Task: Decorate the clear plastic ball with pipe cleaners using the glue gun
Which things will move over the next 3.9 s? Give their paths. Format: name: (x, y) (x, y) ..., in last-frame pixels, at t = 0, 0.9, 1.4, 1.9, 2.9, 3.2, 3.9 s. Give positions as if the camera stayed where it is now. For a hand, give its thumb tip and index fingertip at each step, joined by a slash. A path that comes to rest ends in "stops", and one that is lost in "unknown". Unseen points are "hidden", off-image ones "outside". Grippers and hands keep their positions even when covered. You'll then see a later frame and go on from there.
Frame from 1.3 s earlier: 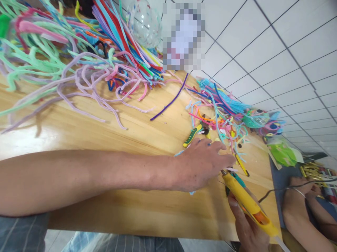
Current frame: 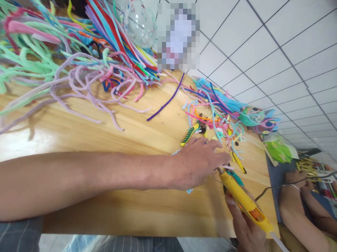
yellow hot glue gun: (245, 201) (264, 185) (270, 179) stops
long pale pink pipe cleaner: (227, 167) (233, 167) (221, 163) (219, 166) (215, 167) stops
left hand: (206, 165)/(222, 166) (207, 165)/(215, 169) (208, 167)/(217, 168) (210, 168)/(217, 164) (210, 168)/(216, 164) (212, 168)/(216, 164) (221, 169)/(219, 163)

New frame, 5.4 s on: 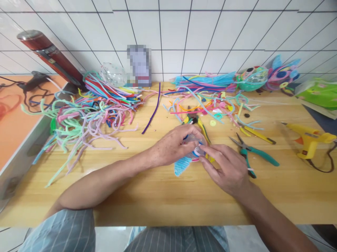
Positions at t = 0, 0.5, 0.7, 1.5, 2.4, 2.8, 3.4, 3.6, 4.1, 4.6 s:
long pale pink pipe cleaner: (203, 153) (216, 179) (218, 179) (217, 177) (197, 154) stops
left hand: (201, 143)/(203, 143) (207, 145)/(199, 143) (203, 144)/(197, 141) (200, 144)/(200, 139) (194, 145)/(196, 136) (193, 145)/(195, 134) (191, 145)/(194, 134) (191, 146)/(194, 134) (189, 142)/(192, 134) (174, 118)/(169, 126)
right hand: (203, 153)/(198, 147) (203, 154)/(198, 149) (201, 154)/(197, 149) (200, 154)/(198, 149) (206, 157)/(196, 151) (207, 158)/(196, 154) (205, 158)/(196, 151) stops

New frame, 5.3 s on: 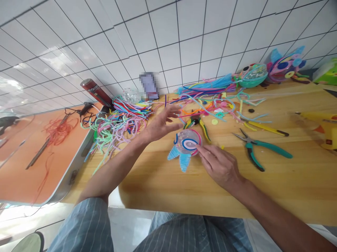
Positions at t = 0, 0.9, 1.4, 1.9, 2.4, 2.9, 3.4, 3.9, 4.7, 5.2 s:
clear plastic ball decorated with pipe cleaners: (188, 143) (188, 143) (186, 145) (190, 144) (191, 145) (190, 148) (192, 150) stops
long pale pink pipe cleaner: (195, 147) (195, 146) (193, 149) (200, 147) (219, 152) (219, 137) (247, 158) (261, 191) (259, 200) (244, 218)
left hand: (183, 126)/(182, 116) (190, 145)/(194, 137) (190, 149)/(194, 133) (194, 149)/(194, 134) (194, 150)/(195, 133) (194, 154)/(191, 135) (196, 158)/(195, 138) (196, 159)/(193, 139) (196, 161)/(192, 140) (193, 160)/(193, 139)
right hand: (203, 150)/(195, 146) (205, 152)/(193, 146) (204, 152)/(190, 149) (205, 149)/(196, 148) (207, 150)/(194, 148) (209, 156)/(205, 153) (201, 155)/(207, 158) (201, 159)/(201, 162) (200, 161)/(201, 160) (200, 165)/(195, 165)

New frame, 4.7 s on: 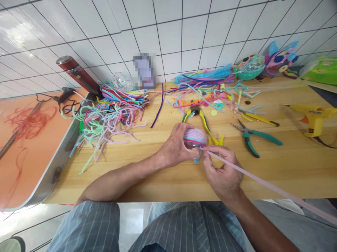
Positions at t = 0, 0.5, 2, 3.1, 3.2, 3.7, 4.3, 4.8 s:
clear plastic ball decorated with pipe cleaners: (195, 141) (195, 140) (192, 137) (198, 114) (205, 117) (209, 122) (203, 111) (192, 94)
long pale pink pipe cleaner: (266, 183) (251, 200) (249, 186) (279, 159) (314, 169) (301, 209) (263, 159) (257, 126)
left hand: (199, 151)/(194, 130) (195, 150)/(195, 129) (198, 149)/(193, 126) (206, 126)/(193, 100) (212, 129)/(202, 102) (219, 135)/(207, 108) (210, 121)/(198, 99) (201, 103)/(186, 82)
right hand: (205, 150)/(207, 149) (204, 155)/(200, 155) (198, 147)/(201, 142) (243, 148)/(247, 131) (239, 141)/(239, 128) (236, 148)/(227, 148) (319, 140)/(309, 143) (246, 144)/(253, 132)

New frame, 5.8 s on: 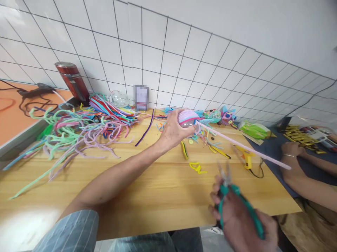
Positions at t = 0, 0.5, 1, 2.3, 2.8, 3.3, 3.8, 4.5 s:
clear plastic ball decorated with pipe cleaners: (188, 120) (185, 119) (181, 115) (176, 113) (178, 115) (178, 115) (179, 115) (181, 119)
long pale pink pipe cleaner: (242, 146) (231, 141) (226, 135) (217, 129) (220, 131) (220, 131) (223, 131) (224, 138)
teal-handled pliers: (230, 193) (251, 164) (276, 110) (214, 179) (213, 178) (234, 178) (226, 180) (211, 176)
left hand: (195, 128)/(185, 112) (191, 124)/(182, 110) (187, 121)/(178, 108) (183, 117)/(173, 105) (184, 119)/(175, 107) (184, 120)/(176, 108) (184, 120)/(177, 109) (186, 124)/(179, 111)
right hand: (260, 206)/(221, 179) (268, 181)/(236, 164) (271, 108)/(257, 109) (238, 129)/(244, 139) (208, 192)/(222, 176) (255, 197)/(220, 176) (228, 195)/(230, 174) (217, 142)/(217, 143)

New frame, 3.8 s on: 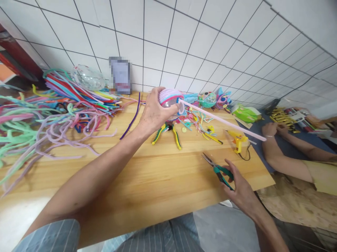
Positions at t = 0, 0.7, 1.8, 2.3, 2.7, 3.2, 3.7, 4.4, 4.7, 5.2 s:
clear plastic ball decorated with pipe cleaners: (171, 100) (173, 105) (174, 103) (180, 107) (184, 110) (191, 117) (195, 119) (195, 121) (195, 122) (185, 120)
long pale pink pipe cleaner: (221, 120) (221, 127) (223, 125) (238, 136) (235, 146) (234, 164) (238, 171) (243, 173) (249, 164) (225, 129)
teal-handled pliers: (219, 169) (206, 169) (206, 172) (216, 176) (214, 141) (210, 129) (212, 132) (211, 135) (209, 138) (209, 129)
left hand: (177, 107)/(167, 92) (179, 111)/(170, 96) (180, 110)/(170, 94) (188, 114)/(175, 96) (190, 119)/(179, 98) (194, 127)/(190, 101) (196, 133)/(195, 104) (196, 136)/(197, 107) (195, 136)/(196, 109) (191, 128)/(182, 108)
right hand: (218, 179)/(222, 160) (211, 128)/(210, 129) (203, 179)/(209, 165) (225, 187)/(209, 167) (206, 150)/(215, 133) (200, 139)/(215, 121) (200, 140)/(214, 127) (200, 143)/(210, 130) (200, 142)/(206, 135) (201, 140)/(203, 128)

